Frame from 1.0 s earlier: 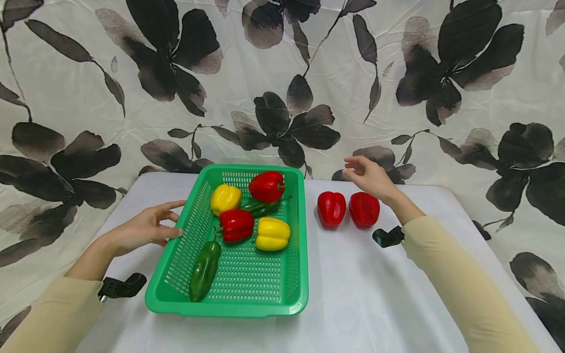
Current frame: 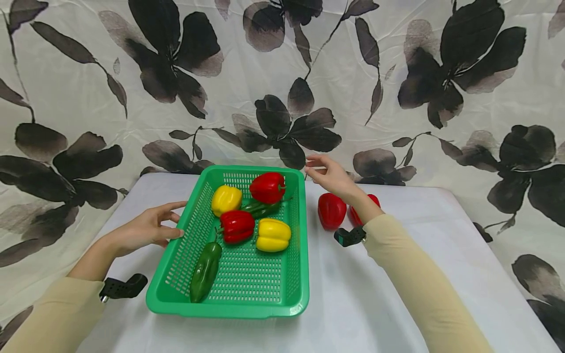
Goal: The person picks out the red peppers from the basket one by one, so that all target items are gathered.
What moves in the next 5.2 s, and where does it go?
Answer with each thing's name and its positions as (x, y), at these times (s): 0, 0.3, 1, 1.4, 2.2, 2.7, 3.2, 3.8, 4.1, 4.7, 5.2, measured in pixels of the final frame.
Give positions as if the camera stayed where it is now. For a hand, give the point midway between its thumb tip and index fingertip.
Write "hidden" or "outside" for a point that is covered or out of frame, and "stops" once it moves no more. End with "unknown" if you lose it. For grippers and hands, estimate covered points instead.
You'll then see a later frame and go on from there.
red bell pepper: (267, 187) (267, 187) (267, 187) (267, 187) (267, 188) (267, 188) (265, 188) (266, 187) (268, 185) (272, 178) (281, 177)
right hand: (297, 165) (286, 164) (270, 169) (265, 172) (261, 178) (261, 180) (261, 180) (262, 179) (263, 175) (270, 166) (276, 164)

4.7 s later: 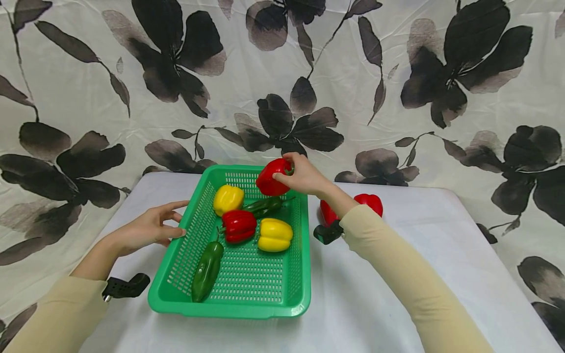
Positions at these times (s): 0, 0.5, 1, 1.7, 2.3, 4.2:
red bell pepper: (275, 177) (283, 177) (300, 178) (323, 187) (336, 206) (340, 256)
right hand: (272, 166) (278, 164) (296, 168) (320, 174) (331, 190) (327, 240)

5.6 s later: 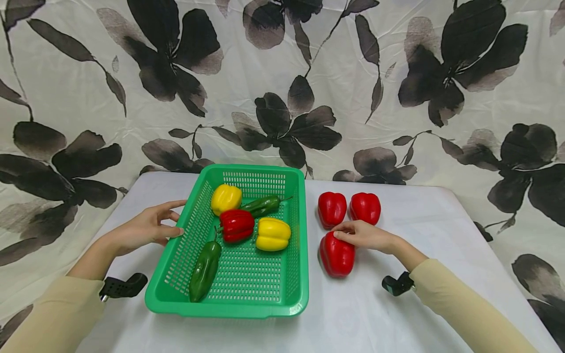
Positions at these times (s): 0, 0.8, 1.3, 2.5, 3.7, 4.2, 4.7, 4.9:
right hand: (325, 235) (325, 236) (325, 229) (307, 203) (266, 192) (248, 196) (236, 199) (232, 200)

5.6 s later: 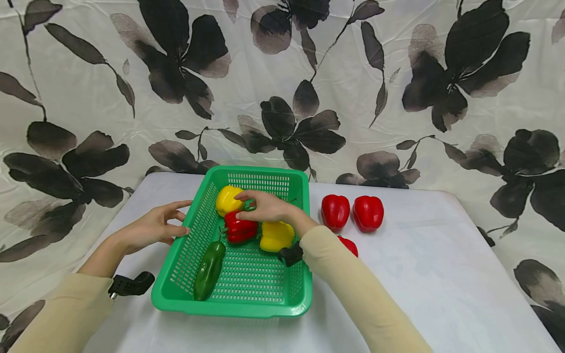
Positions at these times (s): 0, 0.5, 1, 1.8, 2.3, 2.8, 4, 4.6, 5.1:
red bell pepper: (241, 227) (241, 227) (243, 225) (242, 225) (242, 223) (241, 219) (254, 207) (271, 205) (287, 205)
right hand: (230, 207) (230, 213) (232, 216) (230, 219) (230, 216) (229, 213) (242, 202) (259, 200) (276, 202)

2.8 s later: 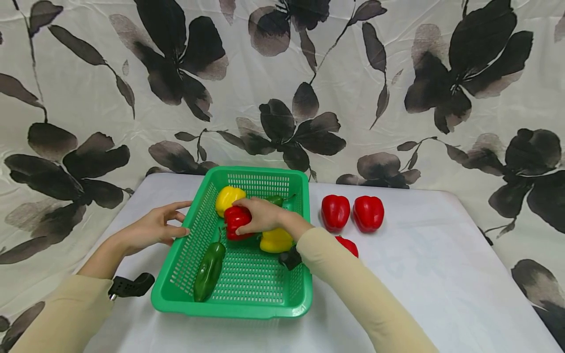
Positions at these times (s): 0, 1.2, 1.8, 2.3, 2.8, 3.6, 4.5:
red bell pepper: (239, 224) (252, 213) (270, 211) (285, 211) (305, 210) (345, 214) (371, 228)
right hand: (228, 218) (241, 207) (257, 206) (274, 207) (296, 206) (338, 211) (362, 223)

